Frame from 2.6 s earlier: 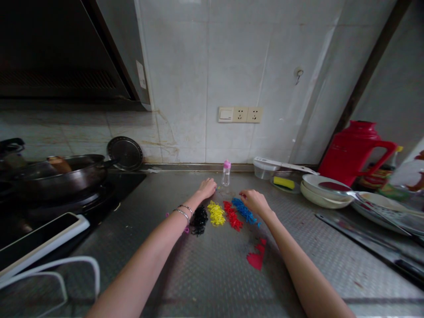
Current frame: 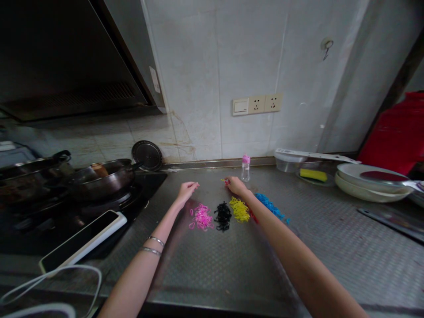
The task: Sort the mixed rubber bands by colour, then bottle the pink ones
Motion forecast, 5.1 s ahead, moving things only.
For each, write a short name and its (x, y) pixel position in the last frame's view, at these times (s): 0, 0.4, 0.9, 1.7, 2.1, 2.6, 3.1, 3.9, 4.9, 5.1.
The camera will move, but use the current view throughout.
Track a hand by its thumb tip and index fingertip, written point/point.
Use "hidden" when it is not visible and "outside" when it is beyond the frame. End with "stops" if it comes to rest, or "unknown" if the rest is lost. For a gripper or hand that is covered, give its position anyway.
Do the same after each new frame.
red rubber band: (227, 184) (231, 181) (236, 187) (252, 193) hidden hidden hidden hidden hidden hidden
pink rubber band: hidden hidden hidden hidden hidden (233, 187) (237, 184) (214, 189) hidden hidden
left hand: (198, 183)/(200, 186) (199, 184)/(200, 187) (199, 185)/(200, 188) (200, 186)/(201, 189) (207, 187)/(208, 189) (232, 189)/(234, 190) (237, 187)/(238, 188) (216, 189)/(216, 189) (201, 187)/(202, 187) (201, 187)/(201, 187)
right hand: (229, 184)/(225, 180) (233, 180)/(230, 175) (242, 186)/(238, 179) (255, 196)/(247, 187) (265, 189)/(259, 183) (267, 191)/(262, 186) (268, 191)/(262, 186) (267, 190)/(261, 187) (241, 185)/(238, 186) (241, 184)/(238, 185)

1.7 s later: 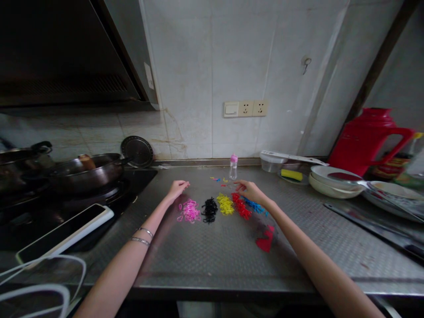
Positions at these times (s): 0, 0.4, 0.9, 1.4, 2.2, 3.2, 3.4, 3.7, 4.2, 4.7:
pink rubber band: hidden hidden (221, 184) (225, 182) (203, 185) hidden hidden hidden hidden hidden
yellow rubber band: (224, 180) (224, 180) (224, 180) (224, 180) (224, 180) (225, 180) (225, 180) (225, 180) (226, 189) (223, 194)
left hand: (189, 182)/(190, 185) (196, 183)/(197, 185) (220, 186)/(221, 187) (225, 184)/(226, 185) (205, 185)/(205, 186) (191, 183)/(191, 183) (190, 183)/(191, 184) (190, 184)/(191, 184) (192, 185)/(193, 185) (193, 186)/(194, 187)
right hand: (240, 192)/(234, 184) (249, 186)/(244, 181) (251, 188)/(247, 183) (252, 188)/(247, 183) (251, 187)/(246, 184) (228, 182)/(226, 184) (229, 182)/(226, 183) (228, 182)/(224, 181) (230, 191)/(225, 191) (228, 194)/(223, 193)

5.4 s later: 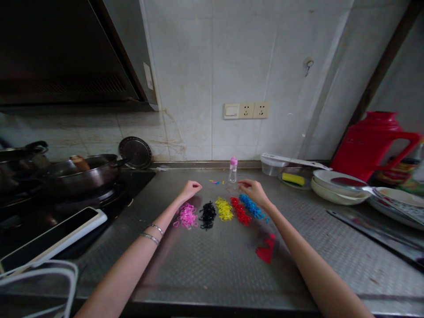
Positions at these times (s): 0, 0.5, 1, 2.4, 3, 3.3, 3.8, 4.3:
blue rubber band: (217, 183) (217, 183) (217, 183) (217, 183) (217, 183) (217, 181) (229, 183) (249, 190)
left hand: (202, 187)/(203, 188) (224, 184)/(223, 186) (223, 184)/(223, 185) (192, 184)/(194, 183) (192, 186)/(192, 183) (191, 186)/(192, 183) (191, 186)/(192, 184) (198, 188)/(199, 187)
right hand: (242, 187)/(237, 184) (244, 187)/(240, 184) (244, 188)/(240, 185) (232, 189)/(228, 187) (221, 184)/(218, 184) (221, 183)/(218, 184) (235, 187)/(229, 184) (255, 195)/(248, 191)

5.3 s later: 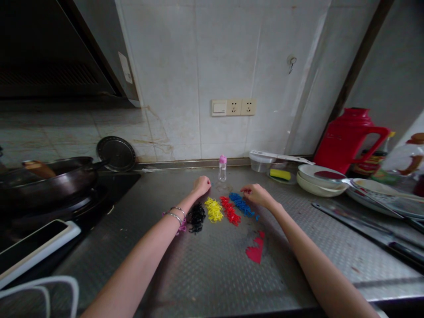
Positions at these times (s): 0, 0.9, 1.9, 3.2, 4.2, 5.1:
red rubber band: hidden (203, 182) (202, 182) (195, 195) (236, 184) hidden
left hand: (210, 184)/(211, 186) (196, 188)/(197, 189) (179, 188)/(180, 189) (178, 191)/(180, 192) (199, 181)/(199, 180) (203, 183)/(204, 186)
right hand: (247, 194)/(241, 192) (246, 193)/(241, 192) (206, 183)/(204, 183) (200, 199)/(191, 197) (238, 186)/(234, 185) (240, 187)/(235, 186)

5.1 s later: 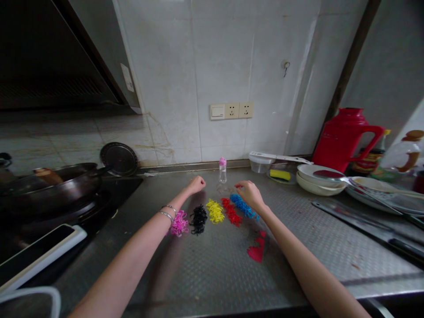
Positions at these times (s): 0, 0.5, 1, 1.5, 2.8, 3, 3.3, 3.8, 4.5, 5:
small clear plastic bottle: (223, 175) (223, 175) (223, 175) (223, 175) (222, 176) (222, 176) (219, 175) (198, 185) stops
pink bottle cap: (223, 163) (223, 163) (223, 163) (223, 163) (222, 163) (221, 163) (220, 162) (198, 173) (200, 169) (215, 176)
yellow rubber band: (205, 185) (211, 201) hidden hidden hidden hidden hidden hidden hidden hidden
left hand: (204, 185)/(205, 188) (211, 202)/(213, 202) (202, 192)/(203, 193) (172, 192)/(173, 194) (173, 195)/(175, 198) (174, 194)/(176, 197) (174, 192)/(176, 194) (202, 187)/(200, 180) (203, 187)/(200, 187) (203, 187)/(201, 185)
right hand: (240, 189)/(235, 187) (242, 190)/(238, 188) (246, 191)/(242, 189) (248, 193)/(244, 192) (220, 171)/(223, 166) (220, 171)/(222, 167) (217, 170)/(220, 167) (196, 182)/(199, 177) (198, 176)/(200, 166) (214, 180)/(214, 171)

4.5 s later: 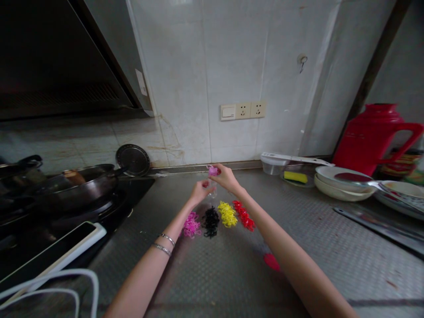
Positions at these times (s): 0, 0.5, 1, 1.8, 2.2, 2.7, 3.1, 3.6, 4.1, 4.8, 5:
pink bottle cap: (213, 170) (227, 177) (224, 191) (224, 193) (224, 193) (224, 193) (224, 193) (224, 193) (224, 193) hidden hidden
bunch of pink rubber bands: hidden hidden hidden hidden (187, 216) (187, 219) (187, 216) (187, 207) (190, 189) (193, 181) (194, 181)
left hand: (215, 188)/(211, 188) (215, 188)/(212, 187) (216, 190)/(212, 187) (212, 194)/(208, 183) (187, 209)/(186, 204) (187, 224)/(190, 218) (187, 218)/(190, 218) (187, 208)/(188, 208) (190, 190)/(192, 190) (191, 185)/(194, 185) (192, 182)/(196, 182)
right hand: (210, 177)/(212, 167) (226, 182)/(225, 172) (224, 196)/(223, 183) (227, 182)/(225, 170) (233, 169)/(231, 165) (226, 166)/(223, 164) (225, 167)/(223, 166) (225, 169)/(222, 168) (203, 182)/(199, 176) (192, 185)/(190, 181) (194, 180)/(193, 181)

